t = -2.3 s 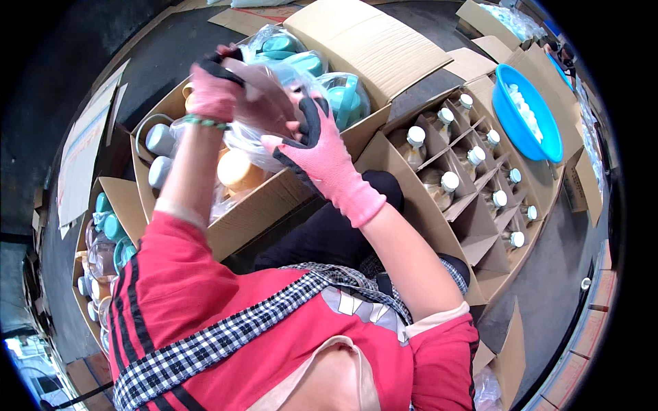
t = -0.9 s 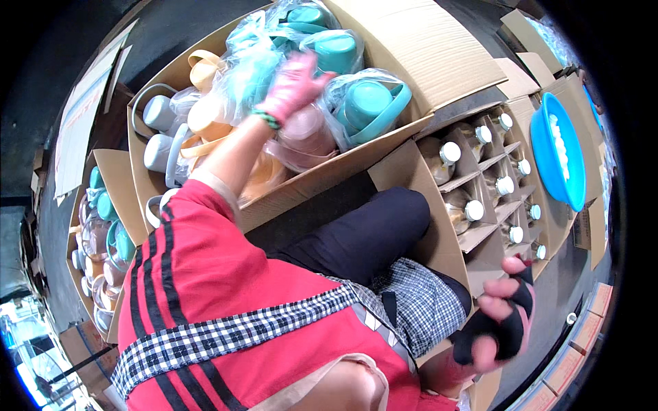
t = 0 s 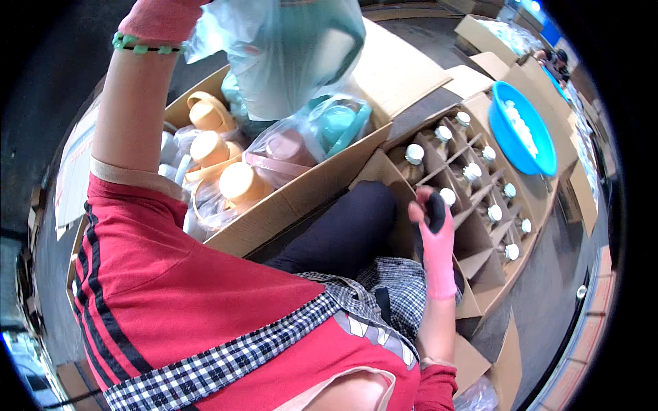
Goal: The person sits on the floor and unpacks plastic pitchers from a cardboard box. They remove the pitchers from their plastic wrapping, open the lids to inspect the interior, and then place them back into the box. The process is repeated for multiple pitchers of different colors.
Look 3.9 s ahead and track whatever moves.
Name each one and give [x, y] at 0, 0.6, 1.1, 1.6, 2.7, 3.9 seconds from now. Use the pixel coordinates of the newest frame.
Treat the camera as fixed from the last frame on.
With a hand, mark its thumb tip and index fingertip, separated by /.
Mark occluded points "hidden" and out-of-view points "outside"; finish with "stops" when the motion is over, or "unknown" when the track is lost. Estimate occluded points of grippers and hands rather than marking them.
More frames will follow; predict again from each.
teal pitcher body with handle: [291, 57] [460, 238] [435, 230] [467, 269] [462, 299] [405, 226]
teal cup lid: [340, 113] [525, 177] [478, 144] [431, 167] stops
teal screw-on base with black center: hidden hidden hidden hidden [371, 284] [454, 184]
clear plastic bag: [272, 46] [440, 183] [438, 218] [399, 267] [390, 264] [360, 247]
right hand: [410, 211]/[421, 195] [471, 233]/[481, 226] [467, 256]/[467, 244] [529, 315]/[532, 287] [518, 275]/[517, 269] [355, 298]/[372, 274]

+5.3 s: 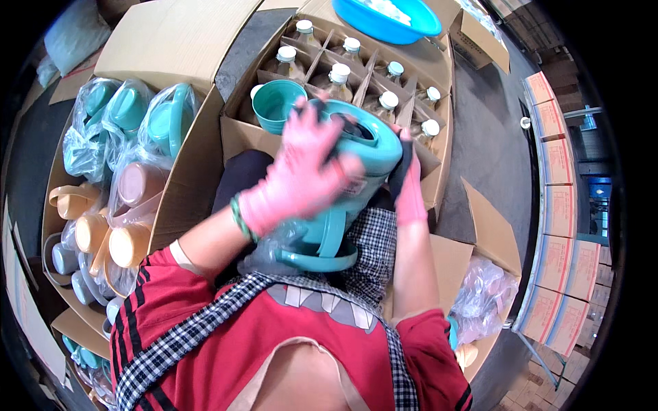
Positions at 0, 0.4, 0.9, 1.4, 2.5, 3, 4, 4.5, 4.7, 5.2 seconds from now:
teal pitcher body with handle: [334, 200] [329, 192] [323, 188] stops
teal cup lid: [278, 106] [278, 106] [278, 106] [278, 106] [278, 106] [287, 82] [384, 63] stops
teal screw-on base with black center: [355, 134] [347, 128] [351, 62] [297, 36] [238, 60] [238, 63] [214, 62] [203, 95] [214, 96] [263, 49]
silver glass liner with white cap: hidden hidden hidden hidden hidden hidden hidden [410, 59] [425, 28] [371, 61]
left hand: [348, 151]/[337, 120] [350, 150]/[348, 117] [326, 101]/[327, 53] [288, 58]/[271, 42] [223, 83]/[220, 78] [219, 88]/[219, 83] [181, 94]/[192, 82] [191, 98]/[214, 83] [243, 72]/[274, 62] [289, 37]/[313, 45]
right hand: [412, 133]/[387, 124] [414, 130]/[390, 123] [414, 84]/[421, 51] [319, 23]/[330, 41] [307, 83]/[328, 98] [315, 75]/[315, 88] [333, 116]/[336, 115] [466, 39]/[471, 40] [513, 82]/[504, 85] [411, 111]/[379, 107]

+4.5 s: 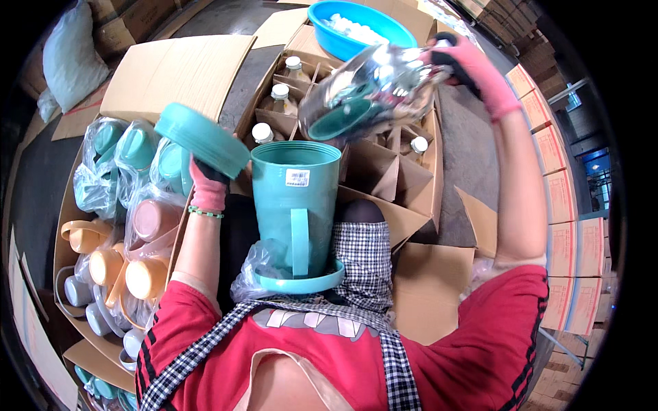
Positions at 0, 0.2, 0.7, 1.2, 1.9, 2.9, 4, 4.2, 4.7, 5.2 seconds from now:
teal screw-on base with black center: [203, 140] [212, 142] [248, 99] [236, 145] [248, 140] [326, 157] [336, 159] [318, 159] [340, 165] [315, 168]
silver glass liner with white cap: [370, 90] [378, 56] [345, 95] [325, 146] [315, 168] hidden hidden hidden hidden hidden
left hand: [192, 143]/[211, 128] [234, 119]/[259, 109] [268, 85]/[289, 90] [271, 139]/[279, 137] [273, 126]/[281, 121] [300, 151]/[310, 135] [300, 130]/[302, 133] [289, 129]/[301, 139] [306, 136]/[310, 137] [300, 142]/[303, 149]
right hand: [422, 58]/[428, 56] [472, 87]/[466, 91] [387, 134]/[359, 134] [349, 164]/[350, 131] [330, 159]/[327, 154] [364, 156]/[359, 151] [381, 137]/[361, 145] [366, 150]/[353, 151] [385, 139]/[362, 145] [362, 152]/[349, 153]

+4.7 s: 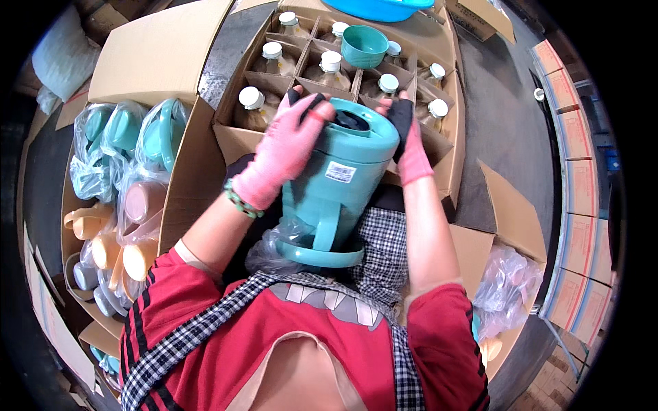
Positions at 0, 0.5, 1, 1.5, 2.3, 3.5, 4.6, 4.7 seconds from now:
teal pitcher body with handle: [332, 193] [332, 193] [318, 204] [329, 211] [332, 201] [331, 200] [394, 209] [397, 209]
teal screw-on base with black center: [350, 127] [318, 132] [334, 141] [354, 173] [362, 167] [362, 143] [476, 175] [483, 179]
left hand: [305, 95]/[312, 96] [295, 102]/[301, 111] [325, 135]/[322, 134] [310, 111]/[336, 131] [327, 111]/[347, 129] [311, 107]/[326, 122] [288, 251]/[297, 191] [284, 276]/[297, 206]
right hand: [403, 98]/[376, 104] [374, 113]/[359, 113] [383, 118]/[363, 119] [359, 182]/[362, 163] [352, 155]/[373, 170] [357, 219]/[367, 198] [403, 237]/[403, 230] [411, 236]/[411, 228]

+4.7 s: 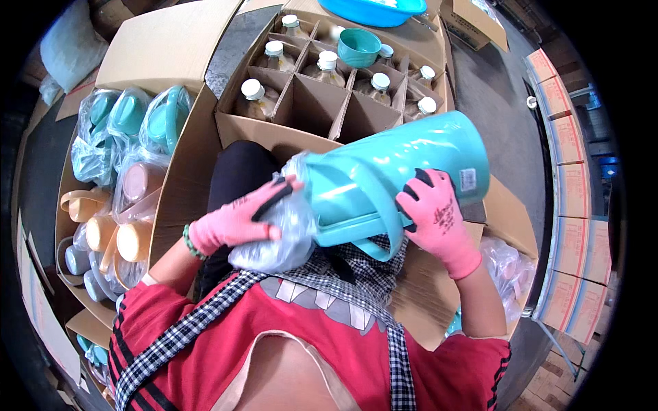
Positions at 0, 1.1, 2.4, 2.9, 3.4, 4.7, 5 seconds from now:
teal pitcher body with handle: [389, 183] [345, 179] [326, 175] [332, 176] stops
teal screw-on base with black center: [470, 156] [397, 127] [349, 121] [361, 119] stops
clear plastic bag: [278, 226] [190, 85] [244, 39] [336, 39] [333, 70] [374, 83] [378, 84]
right hand: [403, 211]/[403, 203] [357, 230]/[354, 225] [322, 231]/[314, 220] [422, 37]/[431, 30] [347, 140]/[351, 107] [388, 120]/[376, 127] [387, 121]/[372, 127]

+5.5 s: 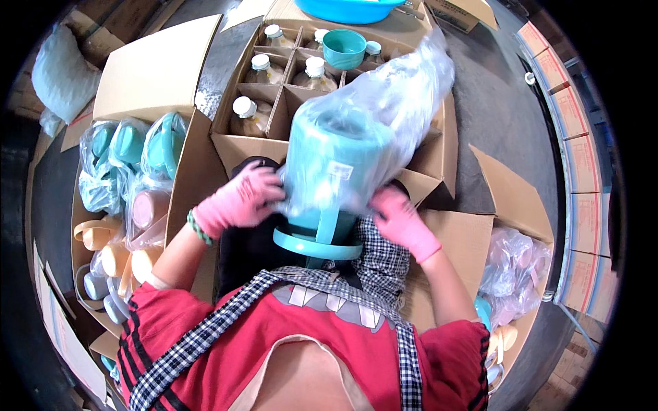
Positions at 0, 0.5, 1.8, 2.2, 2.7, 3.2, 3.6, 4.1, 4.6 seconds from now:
teal pitcher body with handle: [331, 185] [332, 183] [322, 186] [337, 179] [320, 191] [317, 207] [331, 202] [351, 203] [331, 209]
teal cup lid: [343, 48] [343, 48] [343, 48] [343, 52] [339, 123] [361, 185] [351, 171] [385, 164] [347, 171]
clear plastic bag: [365, 128] [343, 144] [310, 226] [326, 220] [313, 224] [306, 240] [314, 236] [333, 233] [323, 241]
left hand: [271, 211]/[279, 200] [280, 263]/[284, 248] [285, 89]/[280, 76] [342, 59]/[345, 53] [303, 67]/[314, 86] [338, 183]/[352, 119] [247, 112]/[270, 102] [283, 251]/[299, 160] [292, 282]/[350, 210]
right hand: [379, 213]/[379, 202] [319, 230]/[320, 224] [338, 245]/[342, 229] [345, 241]/[348, 226] [331, 242]/[333, 224] [315, 259]/[316, 235] [325, 265]/[321, 242] [363, 230]/[335, 240] [336, 243]/[333, 219]

